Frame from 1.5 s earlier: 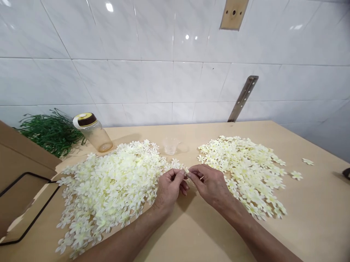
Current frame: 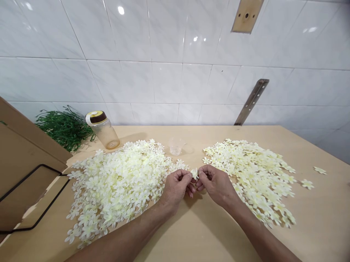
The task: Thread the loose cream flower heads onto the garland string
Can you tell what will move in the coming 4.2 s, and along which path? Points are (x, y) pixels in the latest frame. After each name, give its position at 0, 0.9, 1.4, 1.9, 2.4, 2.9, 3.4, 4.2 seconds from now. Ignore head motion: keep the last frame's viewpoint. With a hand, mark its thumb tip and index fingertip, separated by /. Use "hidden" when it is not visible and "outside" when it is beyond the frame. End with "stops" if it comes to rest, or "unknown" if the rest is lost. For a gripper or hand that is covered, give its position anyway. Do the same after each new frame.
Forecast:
right hand: (199, 174)/(198, 178) (201, 167)/(203, 173) (193, 164)/(192, 163) (194, 172)/(193, 175) (198, 172)/(198, 180) (197, 174)/(194, 178) (199, 174)/(196, 178) (199, 162)/(196, 161)

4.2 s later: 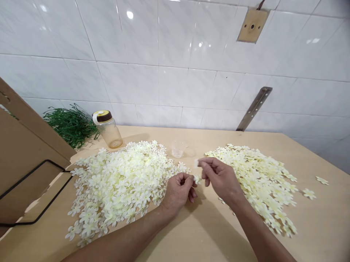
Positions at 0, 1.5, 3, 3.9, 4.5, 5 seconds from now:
right hand: (201, 165)/(199, 164) (202, 170)/(204, 180) (200, 178)/(197, 185) (201, 178)/(197, 183) stops

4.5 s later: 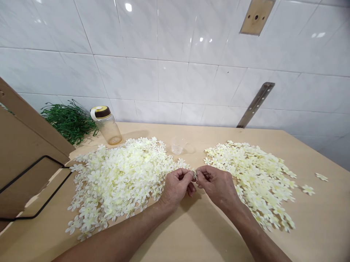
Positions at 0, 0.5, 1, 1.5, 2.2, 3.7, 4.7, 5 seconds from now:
small stack of cream flower heads: (195, 175) (193, 173) (195, 173) (194, 176) (193, 176) (194, 177) (200, 167) (202, 166)
left hand: (195, 173)/(195, 179) (194, 171)/(195, 179) (194, 171)/(194, 179) (191, 170)/(192, 178) (192, 171)/(193, 179) (192, 171)/(193, 179) (198, 184)/(201, 187) (196, 188)/(203, 189)
right hand: (200, 174)/(196, 179) (198, 173)/(196, 178) (200, 175)/(197, 179) (198, 174)/(196, 174) (198, 174)/(196, 177) (199, 174)/(197, 179) (203, 166)/(203, 171) (204, 165)/(204, 170)

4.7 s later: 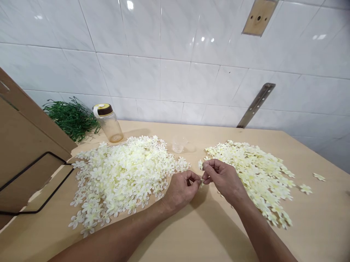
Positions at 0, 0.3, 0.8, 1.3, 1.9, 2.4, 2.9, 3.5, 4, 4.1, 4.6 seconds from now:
small stack of cream flower heads: (201, 165) (203, 164) (196, 173) (196, 174) (195, 175) (198, 168) (202, 169) (198, 173) (197, 174) (199, 172) (199, 177)
left hand: (199, 182)/(202, 184) (197, 185)/(203, 187) (194, 168)/(194, 175) (194, 171)/(193, 177) (192, 168)/(191, 175) (191, 167)/(191, 174) (192, 167)/(192, 174) (195, 168)/(194, 177) (185, 163)/(184, 166) (185, 164)/(183, 164) (196, 170)/(197, 176)
right hand: (204, 164)/(204, 169) (205, 163)/(205, 168) (200, 171)/(198, 174) (197, 169)/(195, 177) (197, 171)/(201, 179) (201, 167)/(200, 173) (203, 164)/(207, 179) (200, 168)/(205, 183) (201, 172)/(201, 180) (202, 168)/(202, 179) (200, 169)/(202, 182)

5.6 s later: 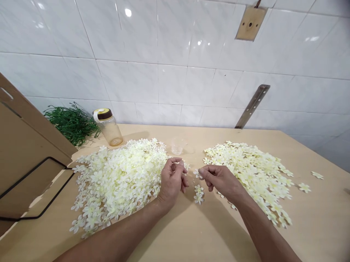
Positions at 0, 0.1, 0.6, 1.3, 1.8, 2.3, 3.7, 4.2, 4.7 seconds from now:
small stack of cream flower heads: (197, 173) (199, 172) (199, 167) (198, 183) (198, 177) (193, 176) (199, 184) (197, 181) (193, 175)
left hand: (185, 163)/(183, 162) (194, 174)/(192, 175) (199, 197)/(201, 197) (193, 180)/(198, 181) (196, 176)/(196, 178) (191, 172)/(191, 182) (194, 178)/(195, 185) (193, 175)/(193, 184) (189, 171)/(191, 179)
right hand: (200, 170)/(202, 180) (201, 169)/(203, 176) (202, 168)/(199, 168) (201, 190)/(204, 189) (193, 180)/(195, 175) (197, 171)/(195, 169) (180, 153)/(185, 156) (183, 152)/(183, 147) (198, 161)/(193, 166)

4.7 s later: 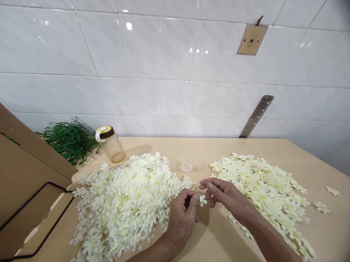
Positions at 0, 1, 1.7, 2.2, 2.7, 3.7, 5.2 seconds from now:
left hand: (197, 195)/(200, 203) (193, 189)/(193, 196) (189, 188)/(193, 195) (190, 188)/(195, 197) (197, 193)/(199, 202) (198, 192)/(195, 198) (191, 185)/(191, 194)
right hand: (207, 184)/(201, 187) (203, 196)/(206, 205) (200, 198)/(205, 209) (200, 197)/(200, 205) (201, 196)/(207, 209) (201, 196)/(199, 203) (203, 200)/(204, 205)

